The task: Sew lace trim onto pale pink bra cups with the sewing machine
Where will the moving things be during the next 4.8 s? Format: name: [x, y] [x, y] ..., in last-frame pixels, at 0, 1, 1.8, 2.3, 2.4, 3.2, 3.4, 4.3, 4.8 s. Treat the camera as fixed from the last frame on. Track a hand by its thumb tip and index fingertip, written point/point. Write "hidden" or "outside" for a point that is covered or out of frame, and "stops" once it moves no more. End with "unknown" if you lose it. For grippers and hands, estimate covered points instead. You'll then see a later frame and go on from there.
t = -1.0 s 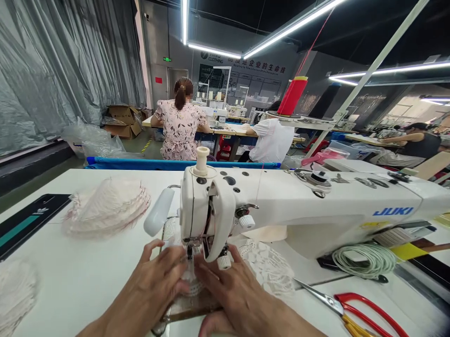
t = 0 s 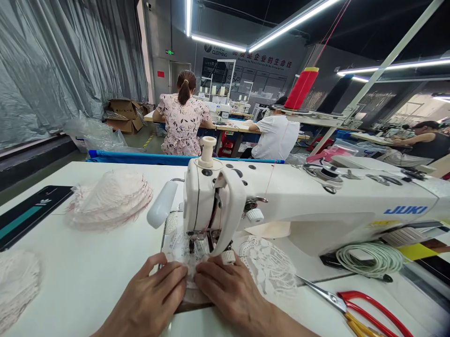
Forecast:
pale pink lace bra cup piece: [185, 257] [184, 252] [183, 248] [178, 239] [177, 238] outside outside outside outside
left hand: [179, 283]/[188, 282] [185, 279]/[196, 269] [175, 270]/[189, 262] [179, 252]/[193, 246] [179, 245]/[190, 250] unknown
right hand: [208, 277]/[198, 281] [199, 280]/[202, 278] [196, 289]/[199, 270] [199, 276]/[201, 261] [198, 274]/[201, 260] outside outside outside [204, 311]/[197, 318]

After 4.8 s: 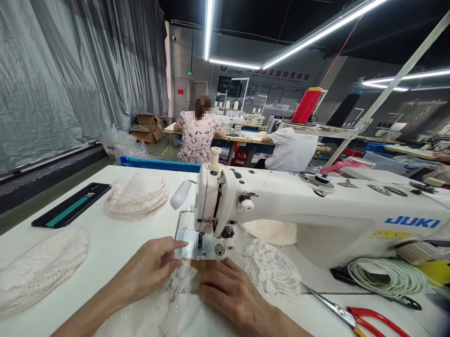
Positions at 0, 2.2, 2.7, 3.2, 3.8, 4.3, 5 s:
pale pink lace bra cup piece: [153, 307] [167, 234] [169, 235] [168, 233] [166, 230] [140, 294] hidden
right hand: [208, 289]/[202, 296] [197, 298]/[201, 262] [201, 301]/[201, 270] [199, 292]/[200, 267] [202, 285]/[200, 263] outside/[151, 333] unknown

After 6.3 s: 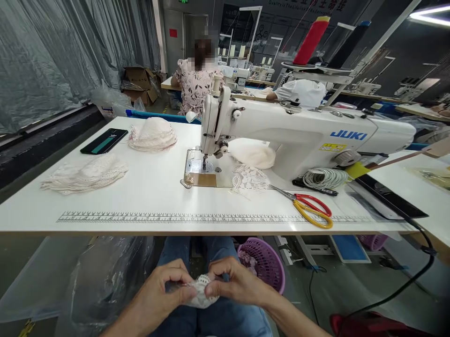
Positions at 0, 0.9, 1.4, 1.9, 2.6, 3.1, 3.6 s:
pale pink lace bra cup piece: [199, 291] [203, 291] [206, 290] [207, 288] [207, 285] [190, 270] [174, 194]
left hand: [198, 286]/[195, 298] [200, 286]/[193, 294] [199, 281]/[194, 291] [200, 280]/[194, 290] [202, 273]/[199, 287] [196, 275]/[190, 276] [191, 176]/[183, 176]
right hand: [204, 295]/[211, 297] [225, 318]/[215, 305] [222, 303]/[216, 301] [226, 304]/[215, 299] [215, 295]/[216, 300] [196, 266]/[206, 267] [201, 186]/[210, 193]

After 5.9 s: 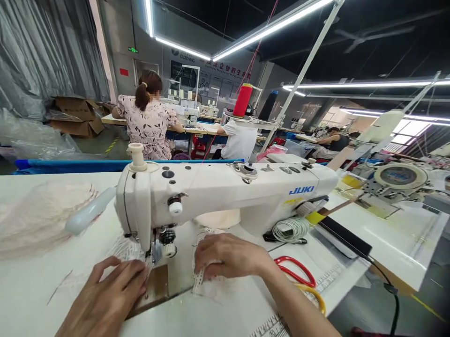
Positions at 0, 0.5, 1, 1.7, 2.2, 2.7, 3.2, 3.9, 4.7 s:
pale pink lace bra cup piece: hidden [107, 264] [105, 264] [107, 258] [109, 254] stops
pale pink lace bra cup piece: [213, 271] [175, 288] [195, 269] [196, 251] [196, 246] stops
right hand: [199, 275]/[198, 275] [175, 290]/[190, 287] [173, 279]/[178, 281] [163, 268]/[166, 266] [158, 265]/[158, 260] [156, 272]/[160, 265] [157, 274]/[155, 265] [158, 268]/[158, 262] [155, 268]/[156, 261]

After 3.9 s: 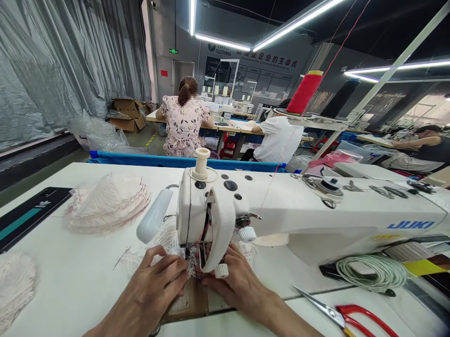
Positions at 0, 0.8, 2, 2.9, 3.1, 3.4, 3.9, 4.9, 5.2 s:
pale pink lace bra cup piece: [159, 249] [159, 250] [158, 251] [154, 257] [154, 258] [154, 254] stops
left hand: [185, 274]/[193, 273] [188, 275]/[194, 274] [187, 275]/[194, 274] [184, 287]/[182, 290] [179, 279]/[191, 277] [178, 279]/[195, 276] [182, 282]/[195, 277] [186, 280]/[194, 275] [186, 279]/[193, 276]
right hand: [201, 280]/[200, 272] [198, 279]/[198, 270] [199, 282]/[195, 269] [195, 302]/[189, 286] [194, 303]/[191, 288] [196, 303]/[195, 289] [203, 278]/[203, 279] [201, 285]/[201, 282] [201, 286]/[201, 281]

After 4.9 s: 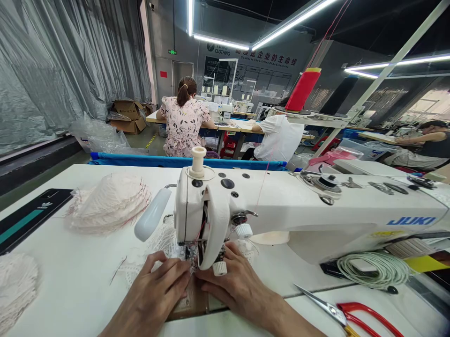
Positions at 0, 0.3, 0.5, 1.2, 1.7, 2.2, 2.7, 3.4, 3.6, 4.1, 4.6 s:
left hand: [186, 279]/[194, 274] [187, 278]/[193, 275] [189, 279]/[194, 275] [192, 284]/[193, 277] [192, 287]/[195, 271] [191, 285]/[195, 269] [187, 283]/[194, 272] [186, 283]/[197, 273] [186, 281]/[197, 274] [189, 281]/[194, 271] [186, 277]/[194, 271]
right hand: [201, 284]/[201, 281] [201, 285]/[201, 279] [201, 285]/[200, 279] [199, 292]/[193, 279] [195, 303]/[192, 289] [195, 303]/[192, 290] [203, 283]/[201, 278] [203, 278]/[204, 277] [202, 278]/[205, 277] [201, 279]/[205, 279] [200, 279]/[200, 275]

